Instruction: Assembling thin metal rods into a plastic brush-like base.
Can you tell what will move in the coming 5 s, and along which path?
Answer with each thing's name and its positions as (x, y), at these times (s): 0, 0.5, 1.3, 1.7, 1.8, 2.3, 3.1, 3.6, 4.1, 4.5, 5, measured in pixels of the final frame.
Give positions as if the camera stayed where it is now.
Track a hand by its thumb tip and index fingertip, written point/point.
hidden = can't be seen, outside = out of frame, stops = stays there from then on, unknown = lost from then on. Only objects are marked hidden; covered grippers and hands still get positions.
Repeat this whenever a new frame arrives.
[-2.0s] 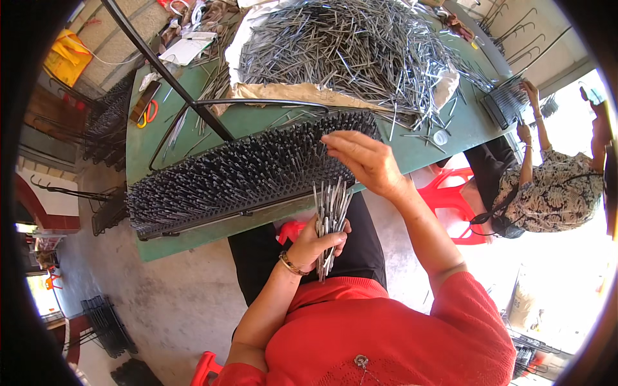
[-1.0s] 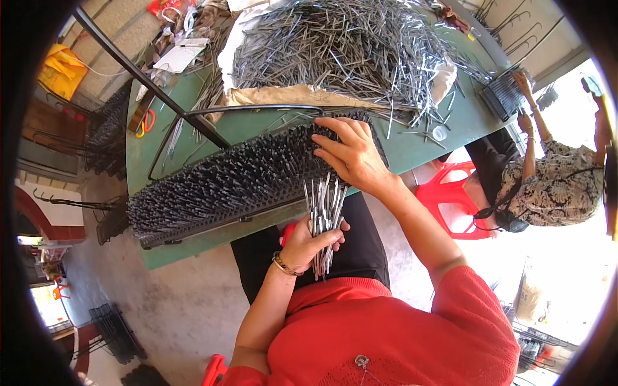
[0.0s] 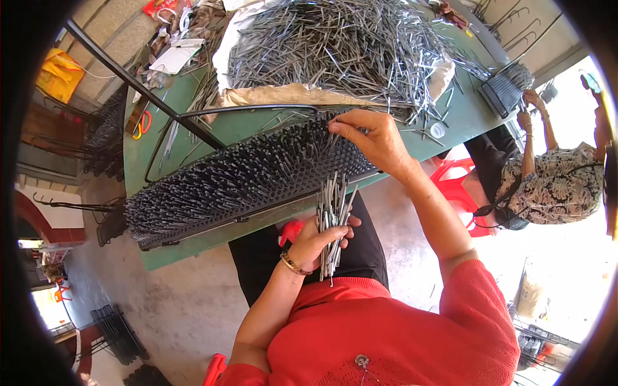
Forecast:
right hand: (335, 130)/(335, 124) (329, 142)/(328, 134) (330, 147)/(325, 134) (331, 142)/(327, 128) (329, 142)/(325, 126) (338, 170)/(336, 164) (353, 124)/(351, 116) (352, 132)/(349, 124) (339, 147)/(332, 132) (338, 174)/(338, 168) (359, 125)/(353, 127)

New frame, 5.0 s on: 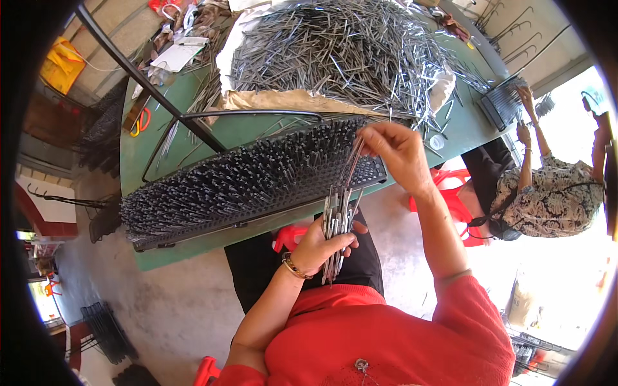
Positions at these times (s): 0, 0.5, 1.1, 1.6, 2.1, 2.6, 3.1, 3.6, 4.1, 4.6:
small pinch of metal rods: (352, 162) (360, 138) (353, 144) hidden hidden hidden hidden hidden hidden hidden
right hand: (364, 135)/(358, 136) (377, 119)/(373, 115) (360, 132)/(360, 124) (352, 144)/(352, 134) (349, 138)/(342, 126) (347, 132)/(340, 121) (351, 160)/(349, 147) (349, 178)/(348, 177) (348, 126)/(348, 118) (337, 144)/(335, 136)

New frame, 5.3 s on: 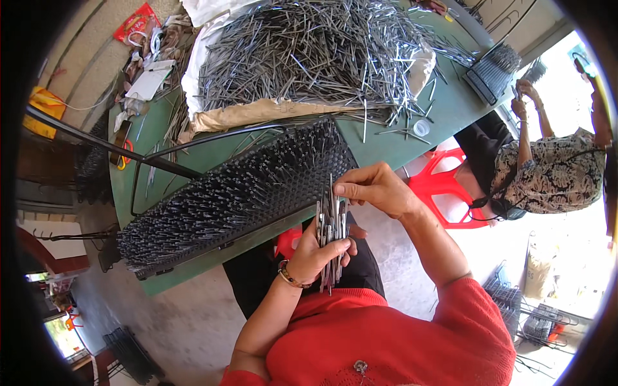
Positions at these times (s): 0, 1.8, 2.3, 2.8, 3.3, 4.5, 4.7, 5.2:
small pinch of metal rods: hidden hidden hidden hidden hidden (342, 187) (347, 153) (330, 145)
left hand: (346, 241)/(346, 210) (338, 239)/(338, 206) (335, 237)/(335, 203) (336, 241)/(335, 204) (337, 242)/(337, 205) (347, 244)/(349, 207) (347, 238)/(351, 208) (346, 230)/(352, 222)
right hand: (338, 189)/(334, 193) (323, 152)/(323, 144) (325, 131)/(322, 121) (318, 148)/(312, 134) (316, 146)/(310, 133) (340, 179)/(336, 179) (357, 134)/(356, 132) (337, 131)/(338, 122)

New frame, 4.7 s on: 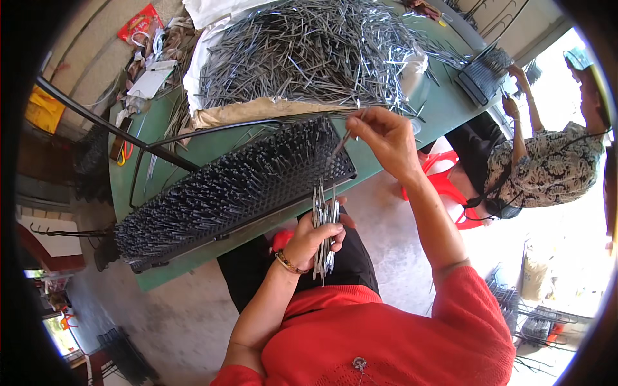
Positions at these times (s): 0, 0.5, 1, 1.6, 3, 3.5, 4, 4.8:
bundle of thin metal rods: (324, 233) (324, 228) (326, 229) (322, 226) (317, 244) (316, 243) (315, 242) (313, 236)
small pinch of metal rods: (340, 146) (324, 138) hidden hidden hidden hidden hidden hidden
left hand: (340, 229)/(344, 202) (339, 223)/(346, 215) (336, 219)/(343, 217) (337, 218)/(345, 211) (331, 230)/(338, 220) unknown
right hand: (349, 128)/(349, 127) (330, 125)/(332, 117) (324, 140)/(323, 129) (328, 134)/(325, 121) (291, 152)/(290, 141) (293, 160)/(289, 149) (290, 170)/(281, 156) (298, 166)/(288, 151)

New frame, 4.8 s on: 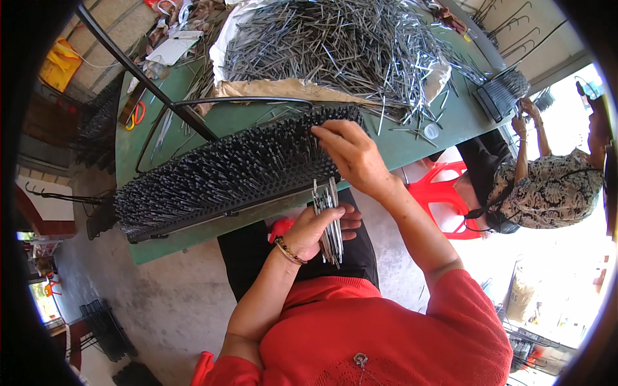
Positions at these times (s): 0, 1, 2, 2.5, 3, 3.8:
bundle of thin metal rods: (328, 222) (329, 224) (328, 224) (330, 219) (343, 218) (335, 220)
left hand: (340, 210)/(350, 210) (343, 208)/(350, 202) (343, 209)/(352, 202) (344, 206)/(353, 199) (358, 207)/(365, 199) (350, 197)/(357, 194)
right hand: (326, 149)/(318, 132) (348, 123)/(343, 114) (336, 146)/(329, 129) (349, 149)/(347, 136) (357, 171)/(351, 174) (375, 127)/(365, 128)

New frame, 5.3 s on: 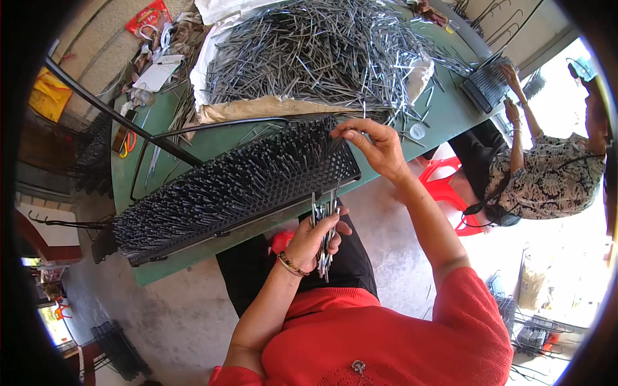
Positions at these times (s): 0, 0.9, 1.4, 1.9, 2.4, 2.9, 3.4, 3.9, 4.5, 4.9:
bundle of thin metal rods: (323, 237) (322, 230) (329, 231) (336, 217) (327, 235) (315, 275) (313, 255) (320, 249) (316, 235) (310, 231)
small pinch of metal rods: hidden hidden (342, 184) (354, 179) (357, 129) hidden hidden hidden hidden hidden
left hand: (335, 216)/(345, 213) (332, 208)/(341, 203) (343, 210)/(351, 204) (352, 205)/(356, 198) (345, 224)/(347, 220) (328, 274)/(332, 268) (327, 251)/(332, 245) (334, 245)/(339, 239) (329, 229)/(336, 220) (320, 219)/(328, 214)
right hand: (345, 136)/(339, 130) (341, 141)/(335, 126) (347, 164)/(341, 160) (358, 174)/(354, 173) (364, 123)/(366, 119) (347, 129)/(350, 126) (345, 131)/(349, 126) (342, 142)/(340, 129) (323, 211)/(323, 219) (338, 175)/(334, 174)

